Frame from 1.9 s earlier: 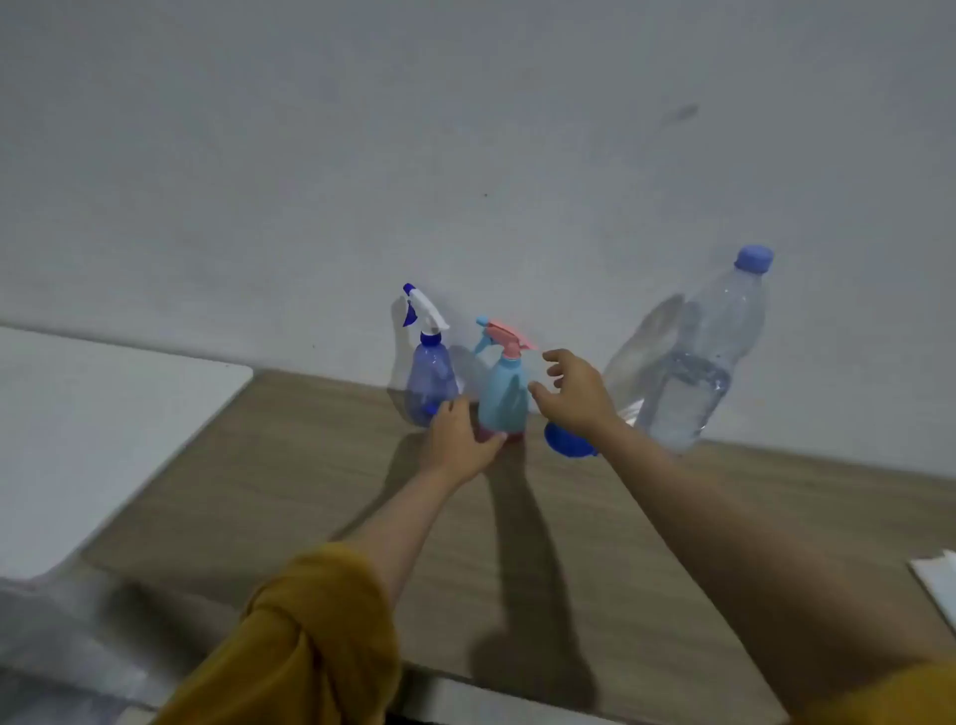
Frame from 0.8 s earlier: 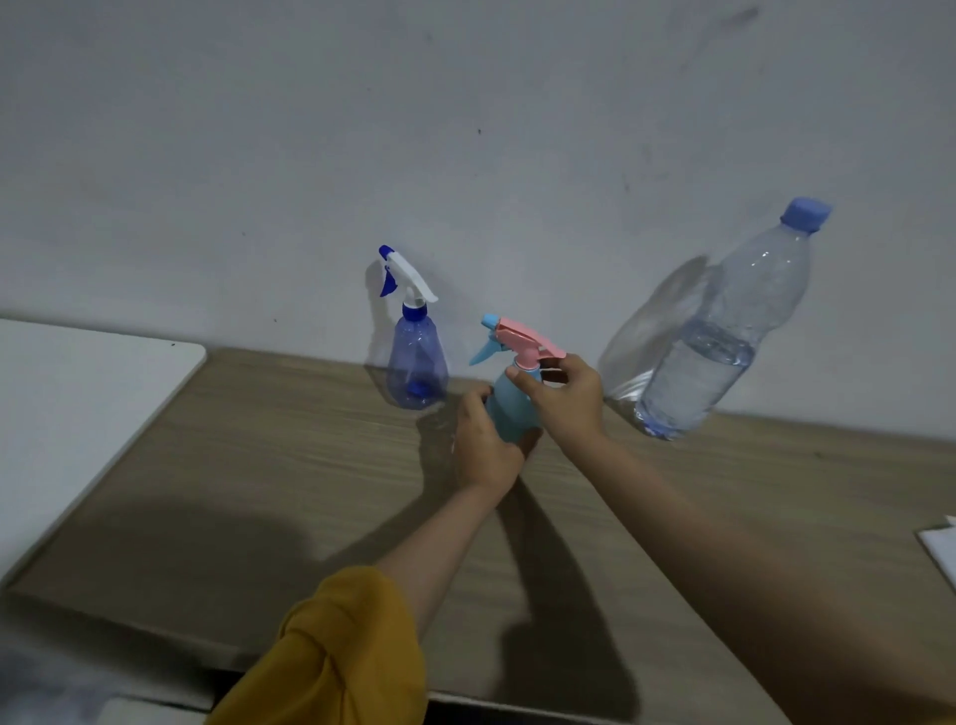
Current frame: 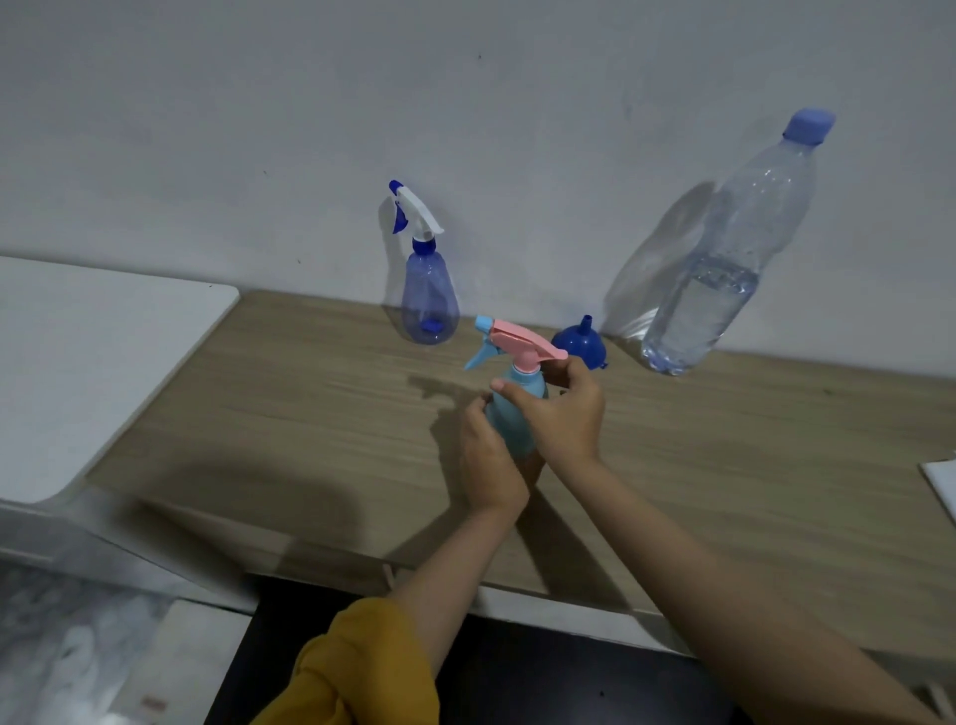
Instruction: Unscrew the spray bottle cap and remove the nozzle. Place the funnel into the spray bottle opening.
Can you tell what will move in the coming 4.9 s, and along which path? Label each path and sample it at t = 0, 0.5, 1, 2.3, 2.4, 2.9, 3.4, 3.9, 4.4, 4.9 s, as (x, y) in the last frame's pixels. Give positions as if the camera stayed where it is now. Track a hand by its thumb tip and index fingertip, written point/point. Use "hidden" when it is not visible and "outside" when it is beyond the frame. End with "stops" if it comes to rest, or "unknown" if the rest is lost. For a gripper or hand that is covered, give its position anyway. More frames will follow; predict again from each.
pink and blue spray nozzle: (517, 342) (523, 355) (531, 360) (584, 264) (614, 217) (628, 325) (596, 414) stops
left hand: (539, 431)/(488, 396) (541, 443)/(494, 402) (545, 444)/(501, 411) (554, 447)/(498, 409) (555, 446)/(496, 406) (555, 450)/(496, 409) (554, 449)/(495, 406) (552, 447)/(492, 401) stops
right hand: (498, 377)/(536, 358) (512, 383)/(526, 362) (512, 388)/(538, 364) (572, 301)/(575, 276) (592, 264)/(604, 238) (616, 363)/(643, 363) (598, 430)/(619, 436) (614, 392)/(639, 391) (596, 357)/(556, 327) (577, 357)/(549, 315)

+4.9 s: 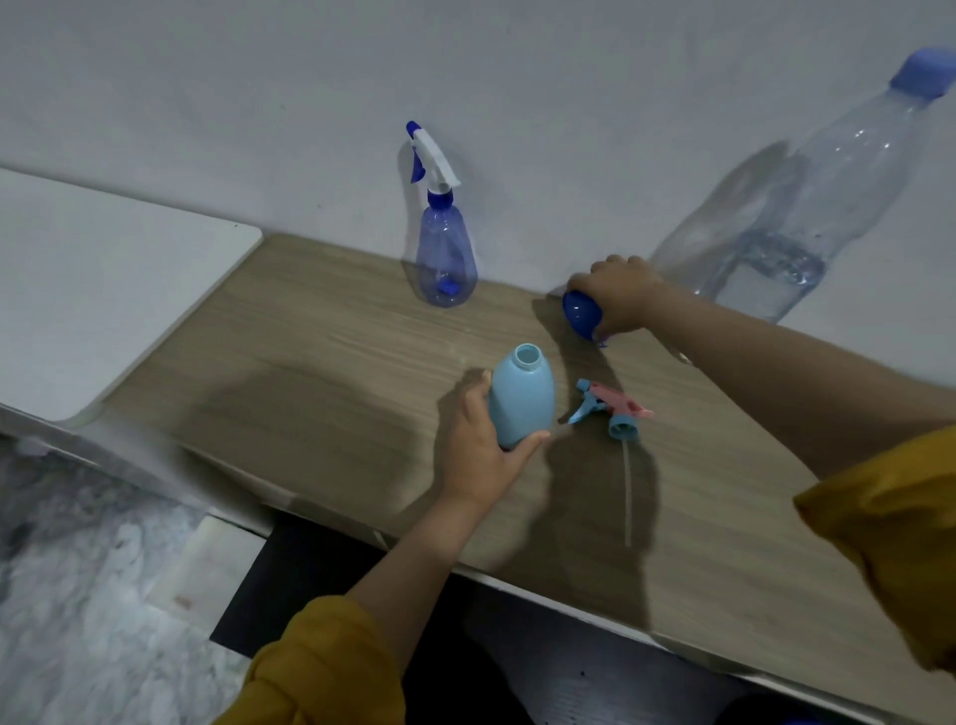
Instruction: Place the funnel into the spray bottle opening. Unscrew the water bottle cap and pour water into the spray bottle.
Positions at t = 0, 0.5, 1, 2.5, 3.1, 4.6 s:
blue funnel: (584, 314) (566, 273) (545, 301) (534, 333) stops
large clear plastic water bottle: (802, 232) (802, 232) (802, 232) (802, 232) (815, 240) (864, 418)
small blue bottle cap: (926, 72) (926, 72) (926, 72) (926, 72) (926, 72) outside
left hand: (549, 433)/(486, 377) (550, 436)/(489, 379) (540, 435)/(492, 385) (557, 439)/(479, 398) (825, 313)/(756, 253) (949, 462)/(822, 394)
right hand: (596, 338)/(572, 288) (568, 269)/(597, 241) (524, 340)/(575, 267) (762, 316)/(820, 263) (871, 175)/(946, 99) outside

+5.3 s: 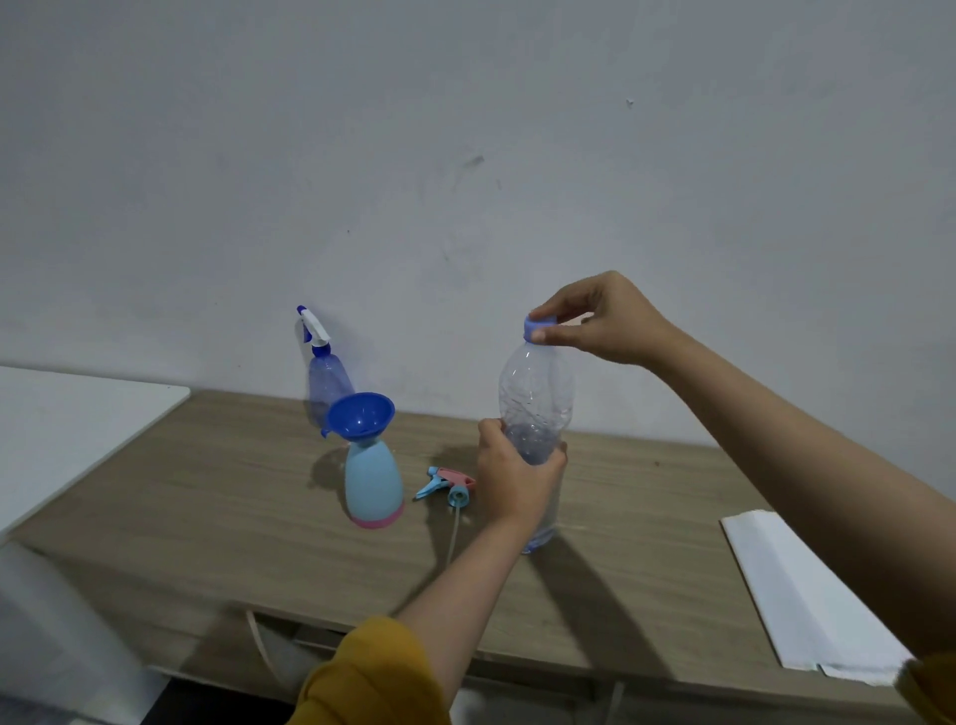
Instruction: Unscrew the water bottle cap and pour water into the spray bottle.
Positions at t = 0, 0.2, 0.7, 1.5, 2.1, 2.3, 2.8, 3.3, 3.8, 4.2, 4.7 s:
large clear plastic water bottle: (535, 433) (536, 433) (534, 432) (533, 432) (533, 431) (532, 430) (533, 427) (533, 428) (492, 425) (463, 441) (453, 473)
small blue bottle cap: (539, 327) (537, 328) (536, 328) (538, 326) (558, 309) (611, 429) (614, 577) stops
left hand: (565, 440)/(517, 427) (568, 443)/(517, 425) (563, 442)/(515, 426) (558, 444)/(514, 427) (561, 449)/(516, 431) (560, 450)/(514, 436) (559, 451)/(511, 436) (516, 455)/(480, 431) (394, 429)/(313, 408) (384, 424)/(337, 398) (381, 427)/(345, 403)
right hand: (531, 335)/(532, 323) (522, 333)/(530, 324) (524, 336)/(529, 324) (547, 338)/(529, 320) (567, 329)/(549, 303) (606, 443)/(613, 424) (613, 590)/(620, 585) (544, 437)/(592, 387) (457, 419)/(504, 342) (428, 427)/(443, 340) (420, 442)/(406, 356)

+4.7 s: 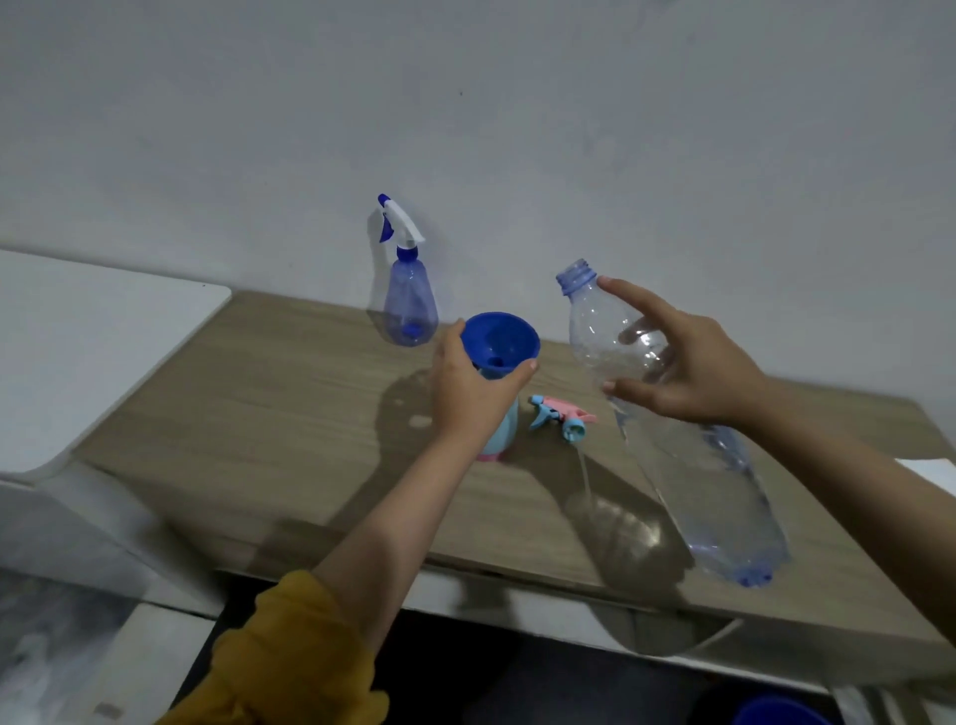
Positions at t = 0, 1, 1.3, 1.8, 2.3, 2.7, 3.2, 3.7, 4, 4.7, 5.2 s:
large clear plastic water bottle: (668, 426) (697, 449) (708, 450) (713, 457) (721, 459) (700, 461) (667, 424) (698, 366) (702, 364) (702, 353) (702, 353)
left hand: (534, 359)/(476, 325) (527, 361)/(475, 321) (526, 361)/(474, 318) (525, 366)/(473, 319) (526, 366)/(473, 319) (527, 365)/(474, 318) (525, 362)/(477, 320) (523, 363)/(473, 319) (521, 363)/(475, 320) (521, 397)/(446, 338) (508, 400)/(475, 373)
right hand: (606, 384)/(606, 276) (601, 399)/(570, 295) (601, 401)/(560, 304) (599, 410)/(548, 321) (603, 410)/(548, 323) (598, 412)/(559, 319) (610, 389)/(613, 279) (677, 352)/(773, 261) (677, 357)/(783, 264) (500, 361)/(490, 294) (447, 342)/(485, 325)

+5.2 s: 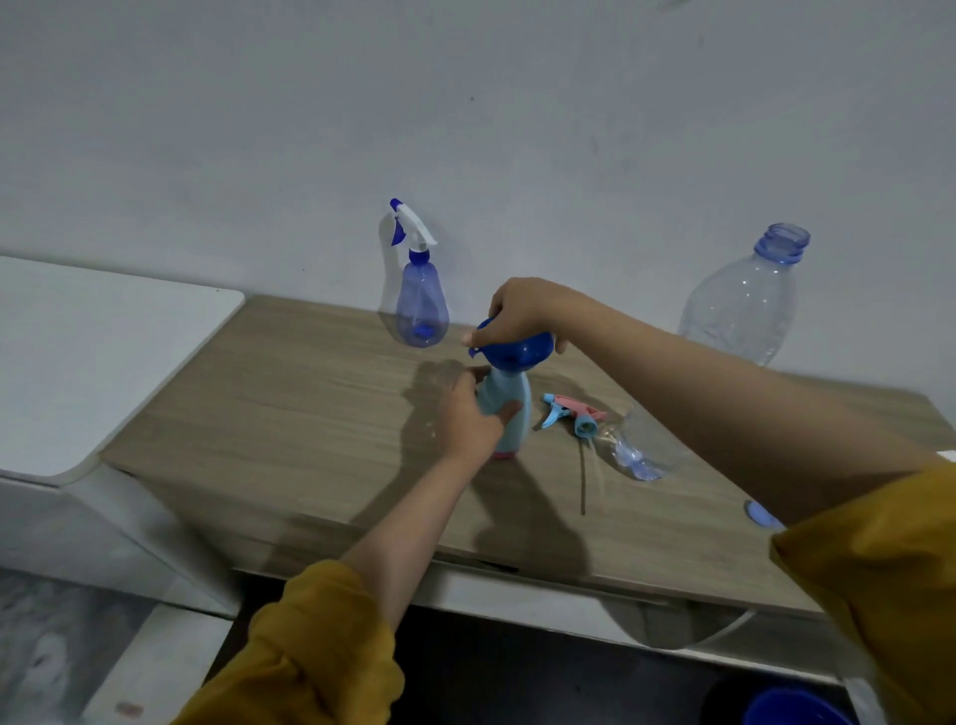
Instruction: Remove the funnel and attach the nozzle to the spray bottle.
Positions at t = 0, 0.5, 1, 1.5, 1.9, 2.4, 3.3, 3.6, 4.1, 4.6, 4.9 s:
pink and blue spray nozzle: (575, 410) (575, 410) (575, 410) (575, 410) (575, 410) (558, 404) (581, 199) (534, 244) (517, 344) (503, 344) (503, 338)
blue funnel: (514, 347) (557, 347) (565, 447) (546, 476) stops
right hand: (464, 343)/(499, 326) (523, 328)/(530, 317) (554, 436)/(577, 430) (517, 496)/(569, 451) (582, 461)/(579, 433) (576, 419)/(572, 413) (569, 235)/(588, 235) (529, 275)/(544, 269) (505, 366)/(518, 361) (499, 368)/(508, 361) (508, 371)/(532, 364)

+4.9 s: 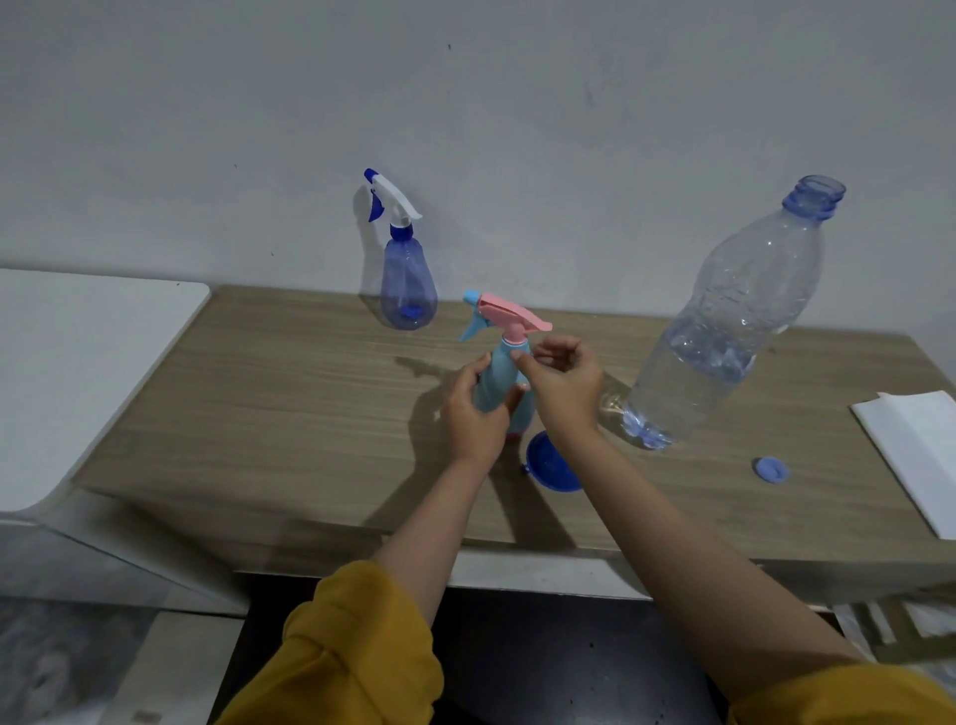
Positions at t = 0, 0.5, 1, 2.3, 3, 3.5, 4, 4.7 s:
pink and blue spray nozzle: (505, 317) (505, 316) (506, 317) (526, 319) stops
right hand: (514, 352)/(538, 343) (502, 349)/(517, 331) (511, 348)/(510, 328) (509, 355)/(519, 336) (499, 355)/(527, 339) (511, 354)/(524, 337) (506, 349)/(521, 343) (505, 355)/(526, 347)

